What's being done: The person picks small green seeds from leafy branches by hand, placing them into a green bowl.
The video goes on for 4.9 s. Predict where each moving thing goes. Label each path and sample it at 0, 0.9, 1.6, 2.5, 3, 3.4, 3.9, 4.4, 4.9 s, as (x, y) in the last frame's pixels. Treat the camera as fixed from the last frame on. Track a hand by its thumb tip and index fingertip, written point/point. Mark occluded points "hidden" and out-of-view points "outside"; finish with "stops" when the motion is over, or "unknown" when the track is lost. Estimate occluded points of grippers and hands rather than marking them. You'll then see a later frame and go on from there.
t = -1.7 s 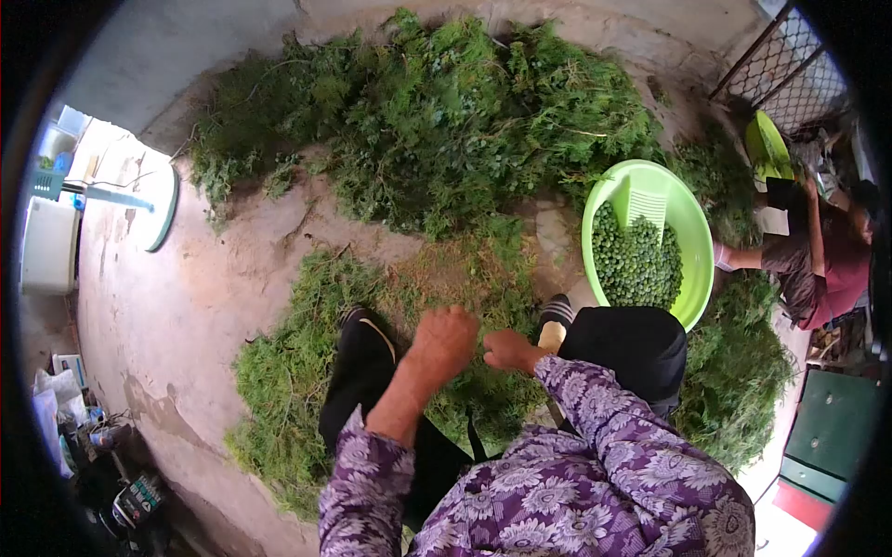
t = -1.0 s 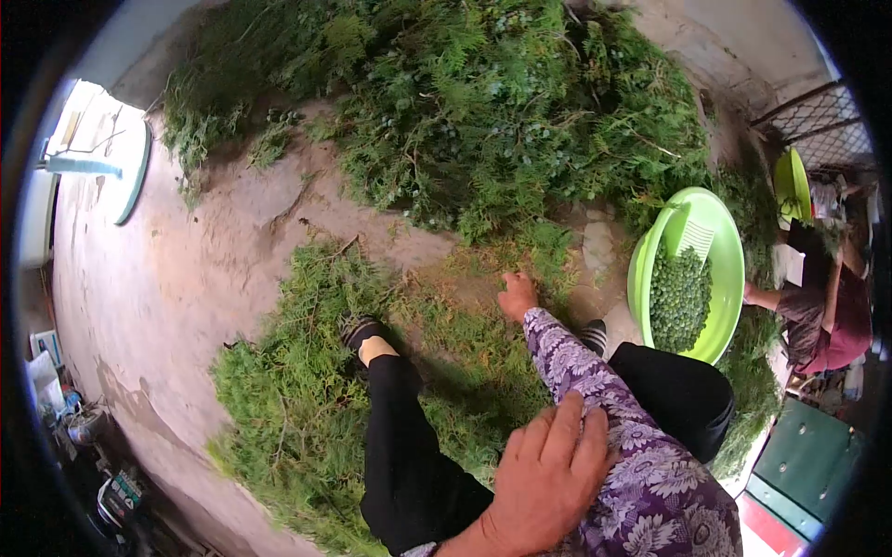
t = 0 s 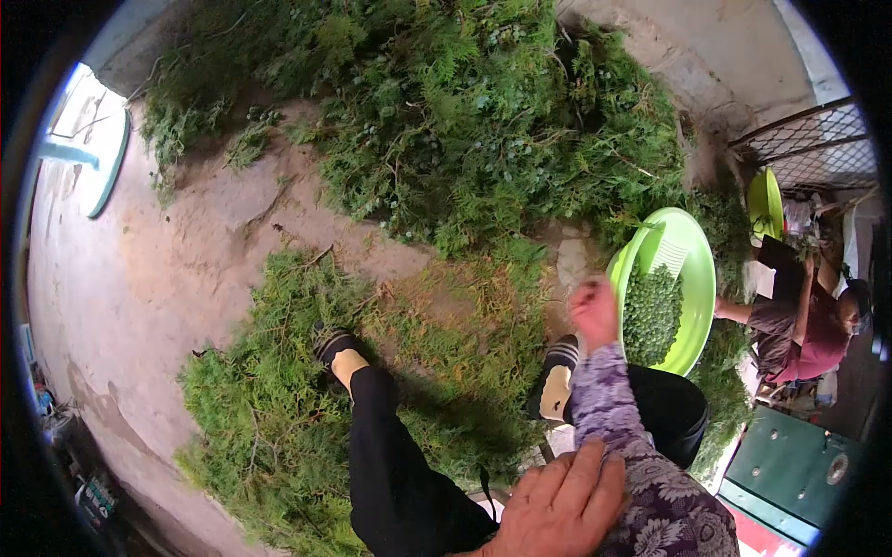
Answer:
leafy cypress branch: (394, 195) (370, 186) (540, 289) (835, 411) (836, 366) (803, 356) (842, 406) (808, 377) (799, 390)
left hand: (618, 491)/(619, 460) (544, 495)/(548, 466) (573, 442)/(558, 412) (608, 282)/(599, 258) (584, 268)/(568, 224) (574, 295)/(552, 229) (588, 313)/(579, 246) (566, 298)/(554, 246) (562, 295)/(563, 252)
right hand: (608, 273)/(592, 280) (393, 205)/(413, 187) (538, 256)/(539, 244) (633, 342)/(633, 303) (653, 324)/(651, 290) (693, 288)/(677, 274) (613, 342)/(614, 304) (615, 323)/(607, 298) (694, 286)/(676, 278)

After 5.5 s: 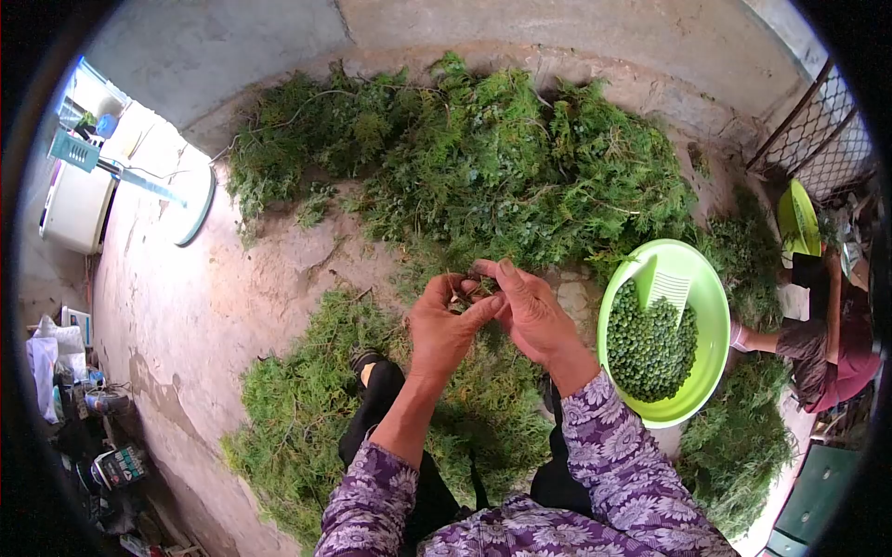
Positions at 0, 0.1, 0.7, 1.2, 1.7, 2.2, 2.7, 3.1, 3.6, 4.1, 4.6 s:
leafy cypress branch: (453, 281) (455, 281) (471, 300) (463, 309) (451, 298) (455, 310) (445, 317) (439, 304) (461, 333) (477, 287) (462, 287)
handful of small green seeds: (485, 287) (487, 285) (505, 275) (520, 266) (517, 274) (521, 271) (526, 267) (530, 264) hidden hidden hidden
left hand: (492, 298)/(472, 281) (489, 295)/(472, 282) (472, 290)/(474, 290) (437, 281)/(443, 289) (417, 278)/(422, 287) (411, 271)/(424, 287) (389, 267)/(405, 287) (353, 265)/(376, 289) (408, 294)/(429, 318) (426, 272)/(413, 258) (461, 290)/(469, 285)
right hand: (506, 263)/(476, 266) (505, 264)/(474, 268) (487, 283)/(480, 274) (532, 257)/(520, 249) (535, 239)/(501, 251) (494, 287)/(495, 285) (471, 325)/(472, 314) (541, 254)/(539, 248) (496, 321)/(487, 299) (491, 316)/(492, 294) (471, 345)/(459, 321)

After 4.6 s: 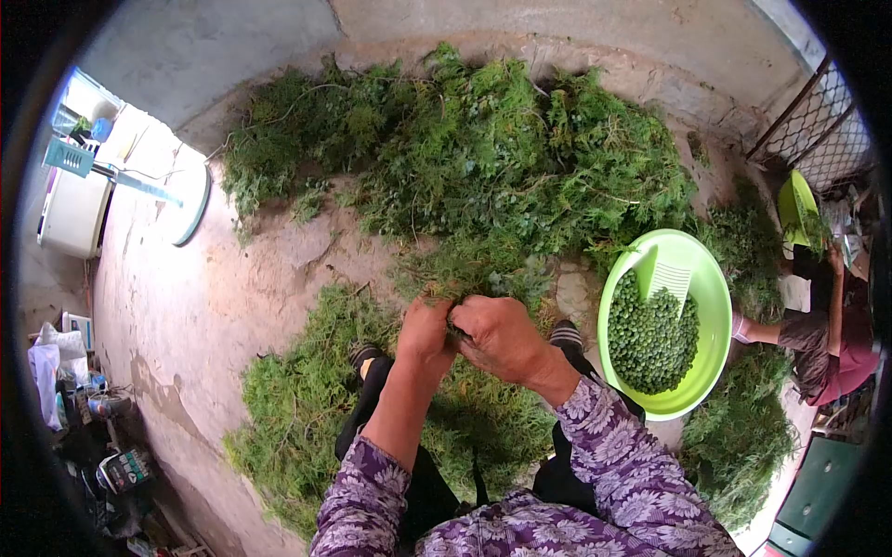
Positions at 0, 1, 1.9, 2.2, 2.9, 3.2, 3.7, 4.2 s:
leafy cypress branch: (457, 281) (429, 287) (440, 309) (449, 315) (447, 320) (439, 324) (411, 304) (433, 304)
handful of small green seeds: hidden (446, 310) (491, 277) (488, 289) (495, 292) (498, 294) hidden hidden
left hand: (456, 285)/(464, 279) (388, 274)/(404, 271) (450, 280)/(446, 267) (474, 298)/(470, 291) (462, 298)/(461, 303) (438, 288)/(435, 291) (385, 269)/(392, 275) (420, 270)/(425, 291)
right hand: (467, 341)/(454, 316) (448, 320)/(441, 297) (517, 242)/(474, 256) (506, 257)/(465, 273) (474, 293)/(468, 280) (495, 279)/(489, 281) (520, 263)/(515, 261) (469, 309)/(476, 283)

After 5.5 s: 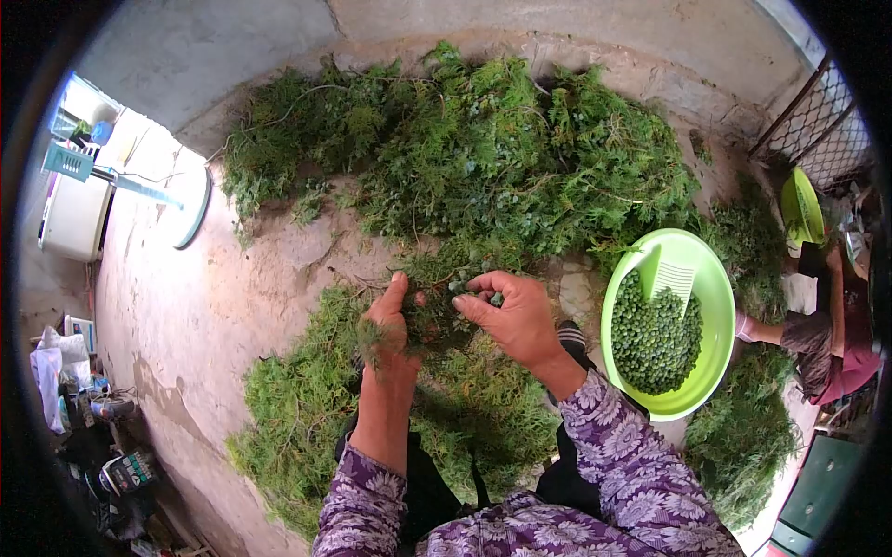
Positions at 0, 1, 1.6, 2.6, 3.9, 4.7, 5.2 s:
leafy cypress branch: (435, 301) (435, 295) (418, 298) (434, 294) (427, 288) (436, 287) (419, 289)
handful of small green seeds: (493, 298) hidden (482, 302) (522, 268) (503, 281) (514, 278) (535, 275)
left hand: (397, 273)/(411, 288) (418, 278)/(418, 287) (381, 273)/(389, 279) (399, 279)/(412, 283) (389, 270)/(389, 283) (408, 276)/(409, 293) (391, 277)/(391, 293)
right hand: (461, 304)/(474, 294) (458, 280)/(468, 296) (488, 280)/(477, 285) (488, 279)/(492, 254) (506, 266)/(496, 269) (494, 286)/(505, 277) (536, 248)/(532, 246)

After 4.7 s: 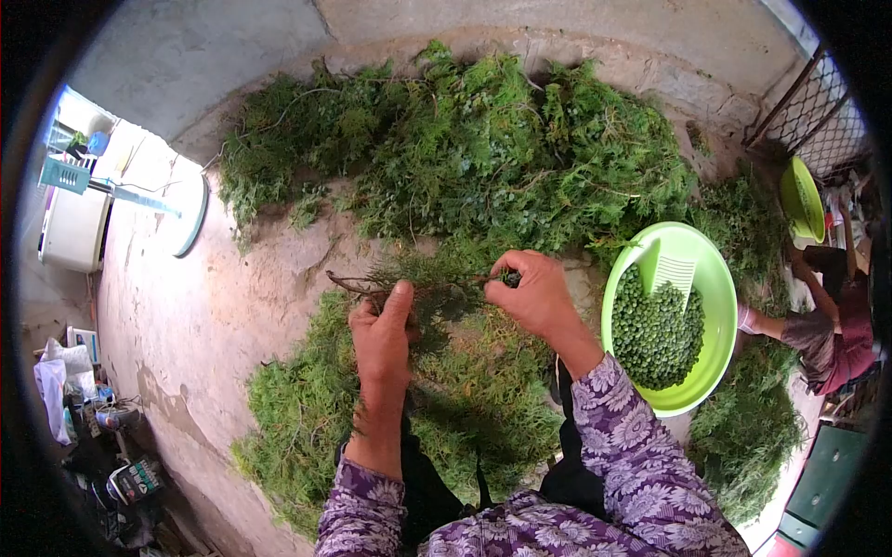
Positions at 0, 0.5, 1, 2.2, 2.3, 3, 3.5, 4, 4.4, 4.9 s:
leafy cypress branch: (429, 290) (412, 292) (424, 294) (426, 370) (417, 387) (502, 542) outside (617, 470) (607, 538) (553, 545)
handful of small green seeds: (509, 278) (528, 276) hidden hidden hidden hidden hidden hidden hidden hidden
left hand: (400, 280)/(402, 297) (384, 282)/(384, 298) (394, 283)/(397, 297) (381, 352)/(393, 345) (358, 382)/(378, 361) outside/(454, 553) outside outside outside/(585, 538) (549, 548)/(543, 539)
right hand: (489, 287)/(500, 277) (528, 248)/(524, 246) (481, 300)/(481, 267) (556, 316)/(560, 315) (624, 321)/(627, 315) (682, 470)/(672, 464) outside (607, 507)/(588, 466) outside/(578, 543) (633, 514)/(639, 483)

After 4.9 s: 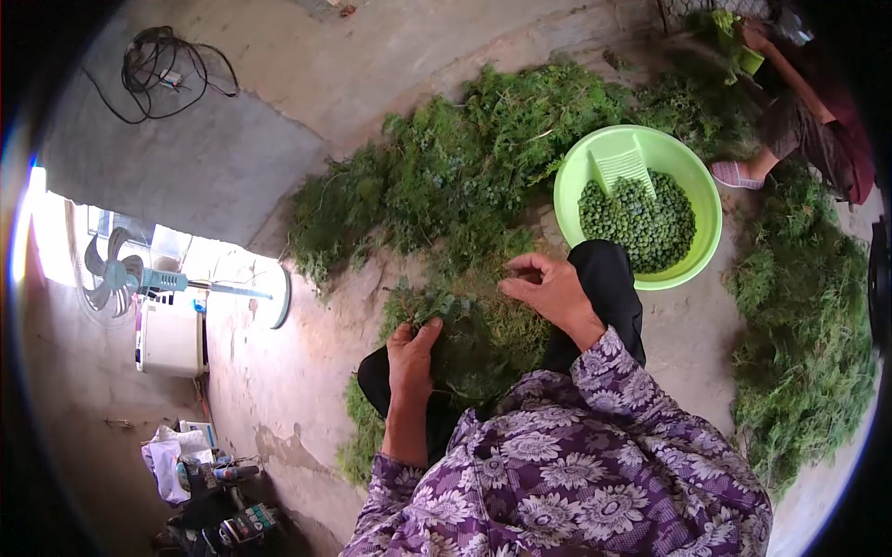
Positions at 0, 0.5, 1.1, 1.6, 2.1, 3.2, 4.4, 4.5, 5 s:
leafy cypress branch: (449, 327) (461, 321) (468, 326) (466, 334) (462, 336) (466, 336) (469, 343) stops
left hand: (436, 320)/(435, 319) (460, 322)/(460, 316) (455, 316)/(457, 327) (444, 324)/(436, 344) (449, 330)/(450, 332) (450, 332)/(447, 343) (447, 329)/(443, 333) (449, 330)/(446, 333) (455, 329)/(459, 337)
right hand: (503, 289)/(510, 270) (472, 322)/(476, 287) (484, 305)/(482, 277) (507, 268)/(498, 266) (463, 311)/(470, 304) (468, 309)/(468, 302) (485, 295)/(470, 288) (484, 297)/(467, 289) (465, 326)/(464, 310)

